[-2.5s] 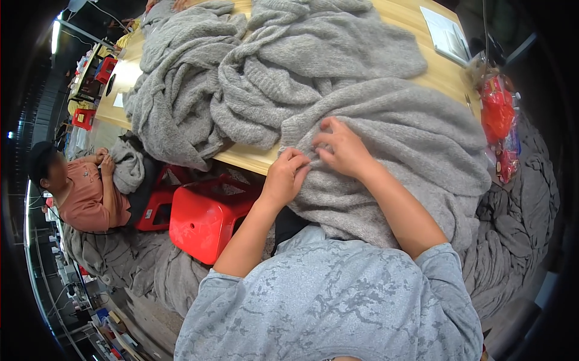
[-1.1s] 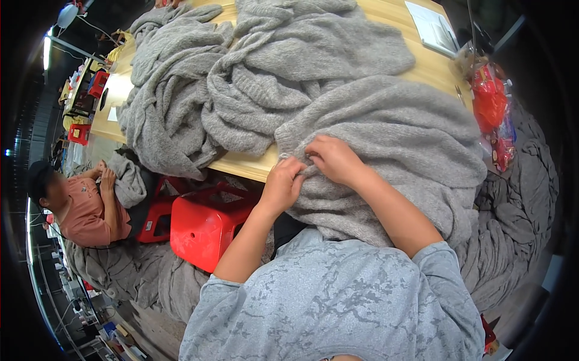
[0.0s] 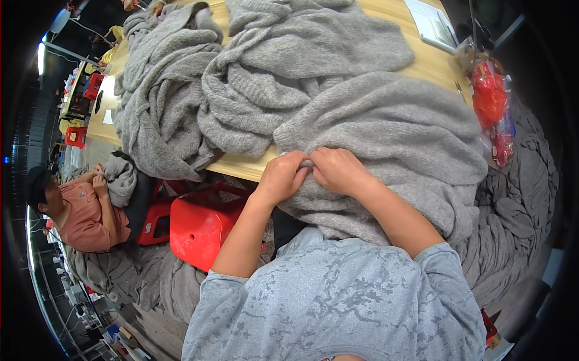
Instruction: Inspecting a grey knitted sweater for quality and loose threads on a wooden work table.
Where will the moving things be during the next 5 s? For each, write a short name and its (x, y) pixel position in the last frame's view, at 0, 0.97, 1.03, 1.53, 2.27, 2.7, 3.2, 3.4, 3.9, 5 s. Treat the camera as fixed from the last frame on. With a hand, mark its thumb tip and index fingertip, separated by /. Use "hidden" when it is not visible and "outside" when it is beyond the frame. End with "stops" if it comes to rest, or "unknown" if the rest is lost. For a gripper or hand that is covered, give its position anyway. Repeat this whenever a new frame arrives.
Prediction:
left hand: (306, 170)/(307, 160) (302, 168)/(306, 160) (302, 167)/(306, 159) (299, 167)/(300, 162) (311, 162)/(313, 151) (326, 168)/(324, 165) (327, 179)/(324, 177) (326, 177)/(325, 172) (324, 178)/(326, 171) (320, 176)/(323, 171)
right hand: (315, 170)/(318, 162) (316, 167)/(315, 161) (315, 166)/(316, 161) (314, 161)/(310, 159) (356, 173)/(359, 165) (335, 175)/(340, 171) (349, 165)/(349, 152) (355, 147)/(350, 129) (330, 137)/(337, 140) (328, 164)/(328, 161)

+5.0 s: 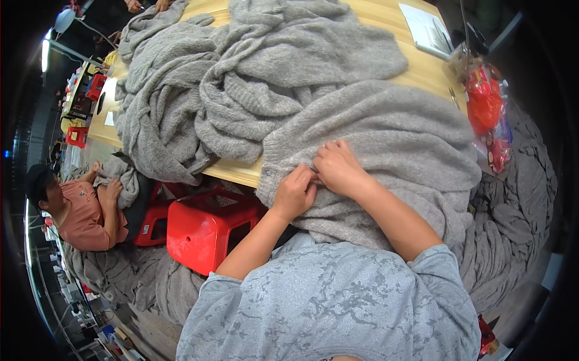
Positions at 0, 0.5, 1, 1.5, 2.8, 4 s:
right hand: (320, 171)/(321, 168) (321, 171)/(325, 173) (320, 170)/(327, 173) (326, 176)/(328, 173) (329, 179)/(324, 176) (323, 180)/(324, 180)

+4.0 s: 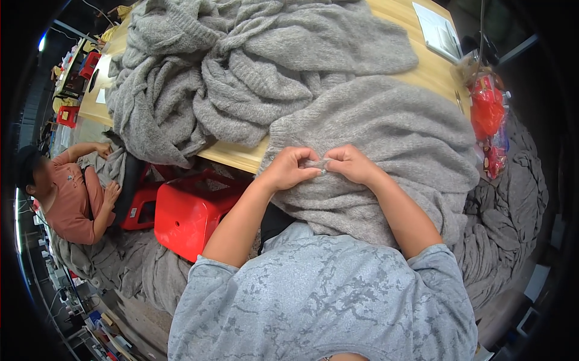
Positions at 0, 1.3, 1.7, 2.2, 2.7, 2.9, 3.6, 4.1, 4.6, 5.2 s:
grey knitted buttoned sweater: (373, 158) (385, 155) (384, 156) (386, 156) (384, 157) stops
left hand: (318, 172)/(316, 165) (338, 167)/(335, 171) (341, 175)/(335, 177) (336, 190)/(331, 187) (333, 192)/(339, 186) (336, 186)/(341, 182) (335, 180)/(342, 170) (338, 181)/(340, 174) (332, 175)/(336, 170) (331, 178)/(334, 178)
right hand: (325, 168)/(326, 169) (345, 177)/(346, 167) (345, 177)/(346, 168) (349, 187)/(350, 180) (349, 183)/(349, 174) (347, 178)/(347, 174) (345, 177)/(348, 176) (348, 182)/(351, 179) (349, 179)/(351, 179) (347, 184)/(350, 182)

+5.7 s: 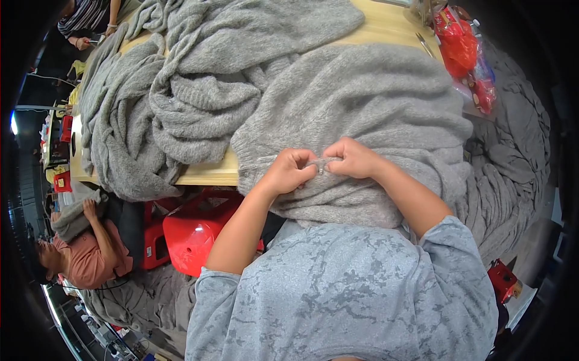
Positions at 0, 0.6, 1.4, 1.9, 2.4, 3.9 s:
grey knitted buttoned sweater: (355, 132) (357, 132) (353, 139) (348, 168) (531, 119) hidden
left hand: (315, 169)/(316, 170) (320, 160)/(316, 159) (319, 151)/(312, 152) (168, 227)/(176, 208) (217, 132)/(221, 130) (132, 116)/(104, 115)
right hand: (326, 168)/(329, 171) (322, 161)/(323, 159) outside (281, 237)/(274, 226) unknown

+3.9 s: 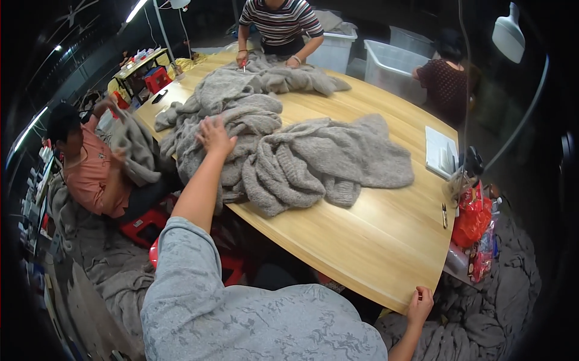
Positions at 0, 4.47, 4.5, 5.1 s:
grey knitted buttoned sweater: (321, 161) (351, 226) (351, 226) (358, 232)
left hand: (232, 137)/(218, 116) (259, 246)/(264, 233) (257, 250)/(265, 239) (238, 234)/(246, 229)
right hand: (417, 292)/(417, 289) (314, 290)/(321, 284) (320, 290)/(326, 286) (493, 294)/(487, 302)

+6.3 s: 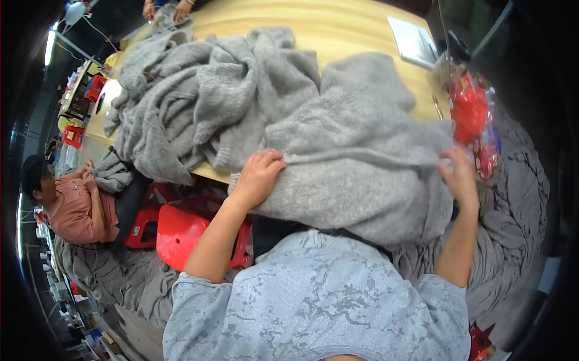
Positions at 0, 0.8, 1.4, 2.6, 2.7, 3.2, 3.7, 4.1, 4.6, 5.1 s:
small metal thread snips: (437, 106) (437, 106) (437, 106) (437, 106) (437, 106) (437, 106) (432, 99) (343, 156) (325, 160) (349, 148)
left hand: (274, 169)/(281, 163) (253, 161)/(259, 151) (265, 169)/(271, 155) (311, 207)/(315, 200) (312, 206)/(316, 200) (308, 202)/(312, 197) (325, 162)/(314, 162) (315, 154)/(312, 158) (315, 155)/(312, 157) (308, 155)/(304, 157)
right hand: (444, 164)/(447, 155) (368, 190)/(363, 185) (354, 182)/(353, 180) (440, 118)/(440, 116) (453, 113)/(453, 111) (436, 107)/(439, 106) (430, 103)/(431, 99) (349, 159)/(344, 149) (327, 166)/(339, 164) (351, 160)/(355, 154)

